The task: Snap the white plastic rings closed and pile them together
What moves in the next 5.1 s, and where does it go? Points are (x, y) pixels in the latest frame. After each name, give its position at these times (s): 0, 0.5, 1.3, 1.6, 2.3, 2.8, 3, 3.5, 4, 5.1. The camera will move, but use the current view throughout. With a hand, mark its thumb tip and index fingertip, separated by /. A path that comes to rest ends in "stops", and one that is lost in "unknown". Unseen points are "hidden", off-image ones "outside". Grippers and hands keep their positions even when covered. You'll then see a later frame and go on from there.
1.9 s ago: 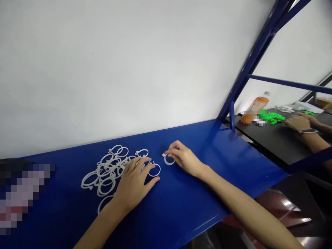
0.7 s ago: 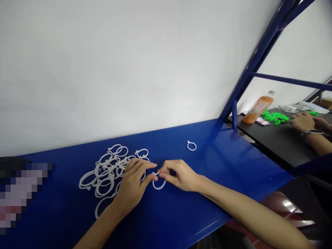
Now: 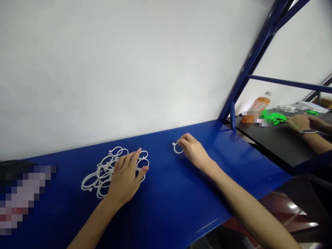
white plastic ring: (178, 147) (187, 145) stops
white plastic ring: hidden (142, 162) (160, 164) (157, 168) (161, 181) (176, 147) (187, 140) (183, 141) stops
white plastic ring: hidden hidden (144, 162) (144, 162) (144, 162) (144, 162) (147, 165) (151, 161) (157, 169) (159, 182)
left hand: (146, 165)/(141, 150) (143, 164)/(143, 161) (153, 172)/(158, 171) (153, 168)/(150, 167) (152, 173)/(153, 176) (151, 169)/(146, 161) (148, 169)/(149, 169) (153, 168)/(154, 170) (155, 169)/(155, 165) (152, 172)/(155, 179)
right hand: (180, 144)/(175, 143) (188, 141)/(189, 142) (162, 162)/(160, 160) (157, 180)/(160, 175) (160, 176)/(158, 178) (177, 143)/(174, 143) (189, 137)/(188, 136) (168, 153)/(167, 151) (160, 168)/(159, 168) (161, 177)/(160, 180)

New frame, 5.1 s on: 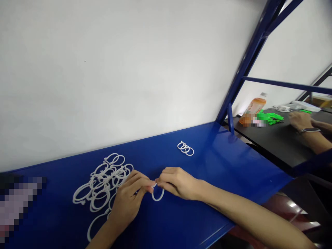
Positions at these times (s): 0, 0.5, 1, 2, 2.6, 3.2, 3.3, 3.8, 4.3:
white plastic ring: (158, 192) (180, 149) (190, 145) stops
white plastic ring: hidden (141, 184) (145, 182) (157, 180) (158, 195) (188, 141) stops
white plastic ring: hidden hidden hidden hidden (141, 176) (140, 179) (139, 179) (152, 180) (156, 175)
left hand: (150, 181)/(153, 188) (149, 179)/(147, 175) (148, 184)/(147, 186) (154, 185)/(152, 175) (151, 184)/(151, 191) (146, 180)/(142, 177) (145, 180)/(143, 179) (149, 183)/(149, 187) (157, 183)/(157, 187)
right hand: (159, 186)/(158, 189) (182, 146)/(181, 147) (191, 142)/(191, 144) (159, 175)/(157, 174) (158, 190)/(156, 192) (191, 138)/(189, 137) (190, 140)/(188, 141) (189, 139)/(188, 140) (156, 177)/(161, 186)

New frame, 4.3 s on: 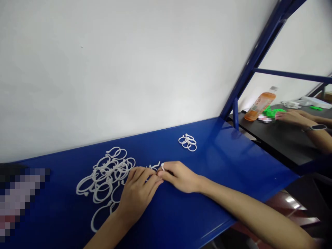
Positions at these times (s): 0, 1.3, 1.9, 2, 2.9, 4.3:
white plastic ring: (159, 169) (160, 186) (185, 135) (187, 131) hidden (185, 137)
white plastic ring: (149, 169) (149, 169) (149, 173) (149, 172) (151, 171) (158, 172)
left hand: (159, 178)/(159, 181) (150, 174)/(154, 181) (154, 176)/(154, 169) (155, 177)/(154, 171) (155, 174)/(151, 161) (150, 168)/(150, 171)
right hand: (159, 172)/(163, 180) (162, 182)/(160, 185) (183, 132)/(180, 133) (186, 129)/(184, 129) (175, 139)/(173, 141) (160, 169)/(157, 167)

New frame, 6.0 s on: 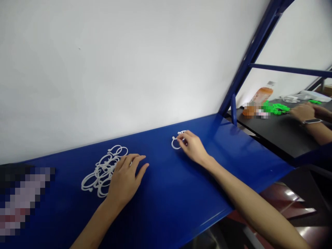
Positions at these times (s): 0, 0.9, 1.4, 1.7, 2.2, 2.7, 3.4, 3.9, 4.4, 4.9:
white plastic ring: (176, 143) (183, 136) (182, 135) (182, 135) (182, 135) hidden hidden hidden hidden hidden
white plastic ring: (134, 160) (140, 161) (159, 164) (158, 168) (160, 177) (184, 138) (176, 142) stops
white plastic ring: hidden hidden (152, 171) (153, 170) (153, 170) (153, 170) (154, 169) (157, 171) (160, 180) (177, 146)
white plastic ring: hidden hidden hidden hidden hidden hidden hidden (128, 169) (128, 169) (136, 171)
left hand: (146, 164)/(145, 157) (142, 165)/(144, 159) (156, 171)/(157, 165) (152, 166)/(153, 163) (152, 171)/(155, 176) (156, 174)/(156, 160) (155, 172)/(158, 166) (153, 167)/(150, 168) (155, 172)/(155, 173) (146, 168)/(142, 160)
right hand: (179, 140)/(176, 140) (183, 132)/(182, 133) (161, 162)/(159, 159) (162, 164)/(156, 161) (160, 175)/(156, 178) (186, 132)/(184, 130) (168, 155)/(165, 152) (156, 184)/(157, 170) (162, 173)/(160, 179) (177, 141)/(173, 140)

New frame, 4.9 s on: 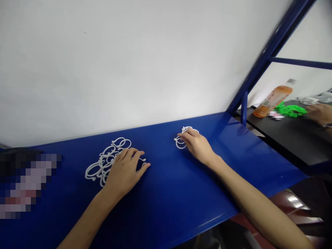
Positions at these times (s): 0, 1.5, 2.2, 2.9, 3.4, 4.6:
white plastic ring: (181, 142) (188, 143) stops
white plastic ring: (139, 165) (160, 163) (165, 175) (185, 137) stops
white plastic ring: hidden hidden hidden (136, 165) (135, 165) (160, 167)
left hand: (148, 162)/(145, 154) (157, 166)/(152, 162) (155, 167)/(158, 173) (134, 158)/(137, 154) (135, 158)/(137, 152) (155, 163)/(153, 169)
right hand: (182, 138)/(177, 137) (166, 164)/(159, 159) (164, 173)/(162, 175) (185, 131)/(185, 132) (182, 133)/(180, 132) (160, 166)/(159, 163)

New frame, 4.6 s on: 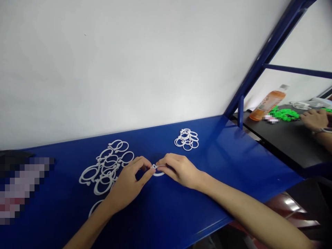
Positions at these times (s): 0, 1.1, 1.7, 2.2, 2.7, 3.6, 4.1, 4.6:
white plastic ring: (158, 171) (190, 135) (186, 136) (186, 136) (186, 136) hidden hidden hidden
white plastic ring: (128, 158) (128, 158) (147, 158) (160, 164) (159, 178) (183, 135) stops
white plastic ring: (122, 147) (122, 147) (122, 147) (122, 147) (122, 147) (122, 147) (132, 151) (159, 165)
left hand: (153, 167)/(151, 173) (137, 161)/(133, 156) (146, 164)/(146, 163) (155, 168)/(154, 157) (150, 167)/(154, 173) (128, 154)/(121, 150) (132, 156)/(133, 156) (151, 169)/(155, 172)
right hand: (159, 170)/(157, 167) (190, 132)/(188, 133) (186, 132)/(184, 132) (164, 160)/(162, 158) (161, 174)/(161, 175) (184, 130)/(181, 130) (183, 129)/(181, 131) (160, 161)/(160, 160)

